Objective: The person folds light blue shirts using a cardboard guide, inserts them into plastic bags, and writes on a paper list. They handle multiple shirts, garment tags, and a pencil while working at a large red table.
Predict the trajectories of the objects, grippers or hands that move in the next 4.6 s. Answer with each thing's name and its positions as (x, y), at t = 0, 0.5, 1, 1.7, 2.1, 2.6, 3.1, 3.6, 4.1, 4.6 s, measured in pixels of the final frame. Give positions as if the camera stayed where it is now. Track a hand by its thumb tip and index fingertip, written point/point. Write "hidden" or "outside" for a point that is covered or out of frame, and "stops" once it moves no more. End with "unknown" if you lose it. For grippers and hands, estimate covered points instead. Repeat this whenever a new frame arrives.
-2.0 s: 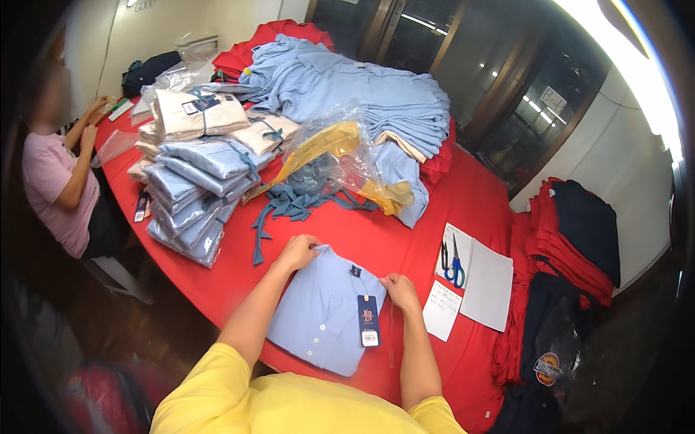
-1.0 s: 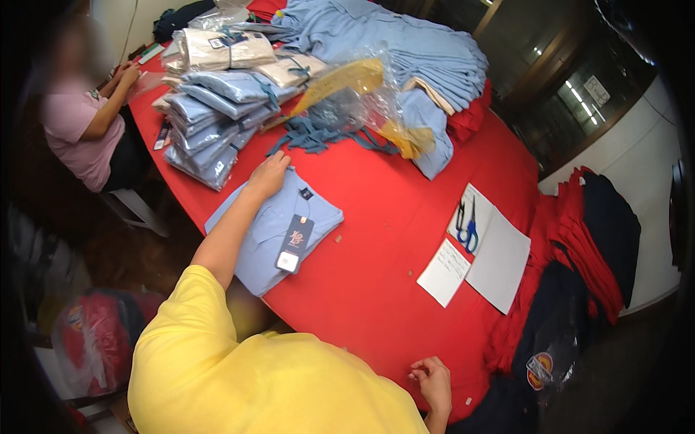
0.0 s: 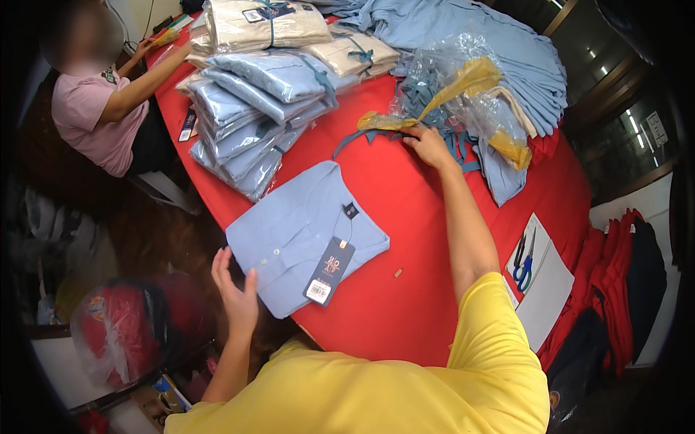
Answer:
light blue long-sleeved shirt: hidden hidden hidden hidden hidden hidden hidden (500, 32) (470, 14) (448, 323)
left hand: (256, 272)/(235, 250) (255, 252)/(249, 247) (247, 228)/(233, 212) (273, 204)/(275, 193) (297, 192)/(296, 181) (297, 177)/(298, 178) (299, 171)/(301, 182) (473, 282)/(468, 280) (473, 294)/(472, 283) (471, 307)/(475, 292)
right hand: (406, 140)/(403, 130) (367, 229)/(374, 215) (362, 231)/(363, 210) (365, 217)/(365, 198) (365, 218)/(367, 198) (366, 217)/(367, 200) (426, 233)/(431, 214) (543, 88)/(539, 85) (573, 44)/(572, 44) outside

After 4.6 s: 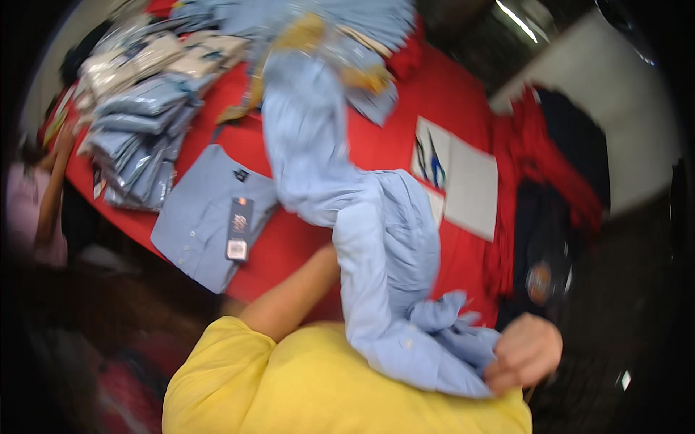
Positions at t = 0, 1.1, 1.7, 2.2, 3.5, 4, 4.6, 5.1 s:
light blue long-sleeved shirt: (369, 233) (384, 296) (429, 271) (414, 246) (430, 235) stops
small handwritten paper note: (437, 206) (420, 200) (437, 215) (430, 115) (432, 122) (397, 147) (402, 156) (409, 140)
left hand: (390, 213)/(390, 199) (328, 262)/(325, 244) (362, 193)/(365, 183) (367, 207)/(368, 191) (414, 172)/(407, 145) (380, 143)/(372, 139) (382, 155)/(375, 120) (404, 141)/(395, 112)
right hand: (512, 363)/(500, 367) (396, 226)/(416, 209) (418, 234)/(444, 207) (415, 134)/(434, 124) (419, 138)/(430, 123) (413, 175)/(413, 162) (411, 164)/(411, 159) (414, 165)/(416, 160)

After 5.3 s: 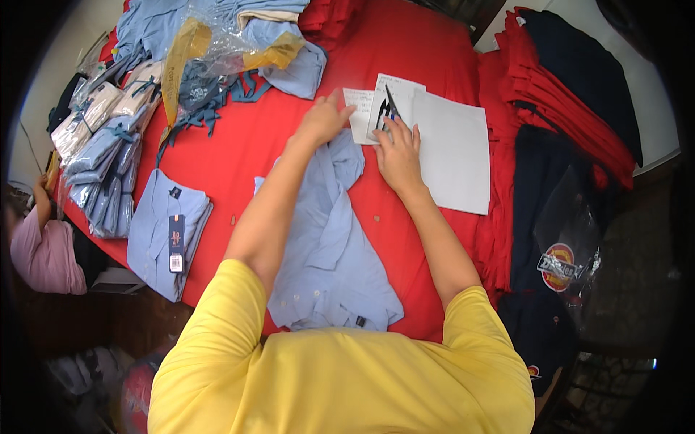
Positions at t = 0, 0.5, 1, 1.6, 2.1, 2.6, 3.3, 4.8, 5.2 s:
light blue long-sleeved shirt: (328, 244) (317, 291) outside (321, 255) (334, 236) (331, 237) (341, 258) (327, 224) (313, 221)
cardboard folding guide: (452, 152) (452, 152) (452, 152) (452, 152) (452, 152) (452, 152) (452, 152) (460, 129) (523, 98)
left hand: (354, 112)/(336, 92) (218, 169)/(222, 162) (40, 228)/(42, 195) (189, 105)/(193, 80) (254, 303)/(243, 297) (198, 297)/(197, 280) (237, 267)/(235, 251) (214, 145)/(201, 131) (223, 137)/(213, 133)
right hand: (377, 148)/(380, 141) (434, 237)/(430, 240) outside (496, 199)/(496, 196) (446, 303)/(457, 298) (468, 329)/(481, 318) (450, 317)/(463, 308) (489, 138)/(502, 137) (554, 110)/(558, 98)

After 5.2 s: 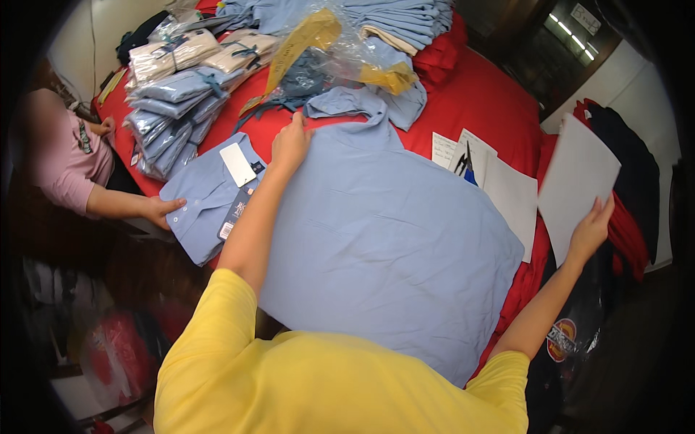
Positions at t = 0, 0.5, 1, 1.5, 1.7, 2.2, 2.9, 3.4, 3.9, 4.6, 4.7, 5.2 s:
light blue long-sleeved shirt: (380, 239) (362, 252) (378, 256) (373, 252) (354, 257) (356, 262) (354, 255) (354, 255) (374, 239) (367, 272) (369, 282) (382, 290)
cardboard folding guide: (576, 184) (435, 267) (311, 224) (307, 224) (305, 222) (304, 225) (304, 222) (303, 220) (316, 222) (342, 272) stops
left hand: (311, 133)/(302, 126) (276, 168)/(265, 158) (257, 193)/(253, 187) (298, 148)/(295, 144) (280, 151)/(272, 147) (240, 264)/(232, 256) (282, 261)/(290, 252) (282, 235)/(288, 220) (306, 236)/(298, 199) (281, 222)/(299, 201) (286, 222)/(306, 209) (286, 222)/(301, 203)
right hand: (596, 199)/(601, 190) (402, 285)/(404, 266) (278, 254)/(276, 228) (275, 253)/(274, 228) (275, 253)/(273, 227) (274, 254)/(271, 229) (279, 260)/(277, 236) (276, 262)/(274, 242) (371, 141)/(376, 131) (338, 251)/(339, 234) (451, 242)/(451, 223) (490, 323)/(499, 312)

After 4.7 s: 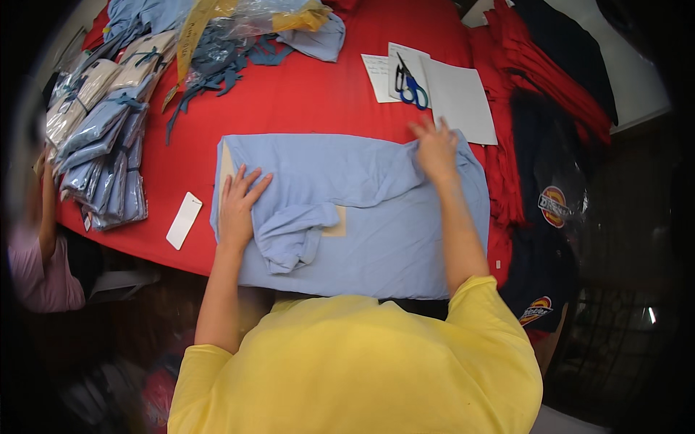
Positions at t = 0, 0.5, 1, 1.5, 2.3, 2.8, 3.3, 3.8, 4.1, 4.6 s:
light blue long-sleeved shirt: (358, 215) (374, 217) (363, 216) (357, 215) (337, 229) (345, 215) (343, 223) (340, 221) (336, 214) (354, 190)
left hand: (256, 195)/(269, 173) (255, 196)/(262, 170) (257, 203)/(260, 174) (251, 202)/(259, 178) (258, 204)/(262, 187) (272, 207)/(257, 186) (273, 204)/(261, 185) (253, 189)/(251, 182) (227, 167)/(249, 177) (247, 183)/(239, 170)
right hand: (418, 149)/(411, 131) (484, 210)/(488, 198) (478, 208)/(481, 200) (449, 188)/(467, 173) (309, 319)/(295, 308) (391, 210)/(408, 189) (398, 217)/(398, 209) (293, 302)/(308, 295) (299, 228)/(288, 218) (426, 282)/(435, 274)

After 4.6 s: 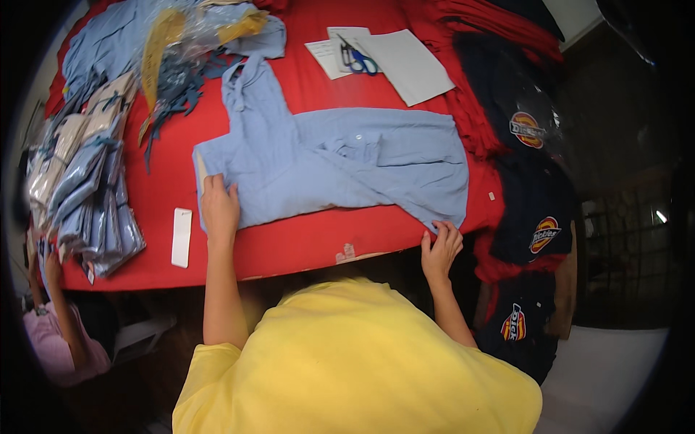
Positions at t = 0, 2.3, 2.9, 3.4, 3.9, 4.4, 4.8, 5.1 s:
light blue long-sleeved shirt: (331, 163) (337, 157) (304, 158) (301, 161) (304, 161) (304, 151) (300, 159) (258, 153)
left hand: (230, 186)/(220, 176) (242, 169)/(248, 159) (319, 167)/(311, 144) (333, 167)/(330, 143) (381, 122)/(371, 110) (380, 111)/(372, 99) (397, 137)/(372, 139) (237, 126)/(232, 132)
right hand: (427, 231)/(433, 221) (449, 159)/(464, 152) (349, 178)/(350, 150) (393, 155)/(392, 142) (390, 152)/(394, 148) (378, 145)/(367, 133) (381, 167)/(378, 146) (360, 180)/(344, 154)

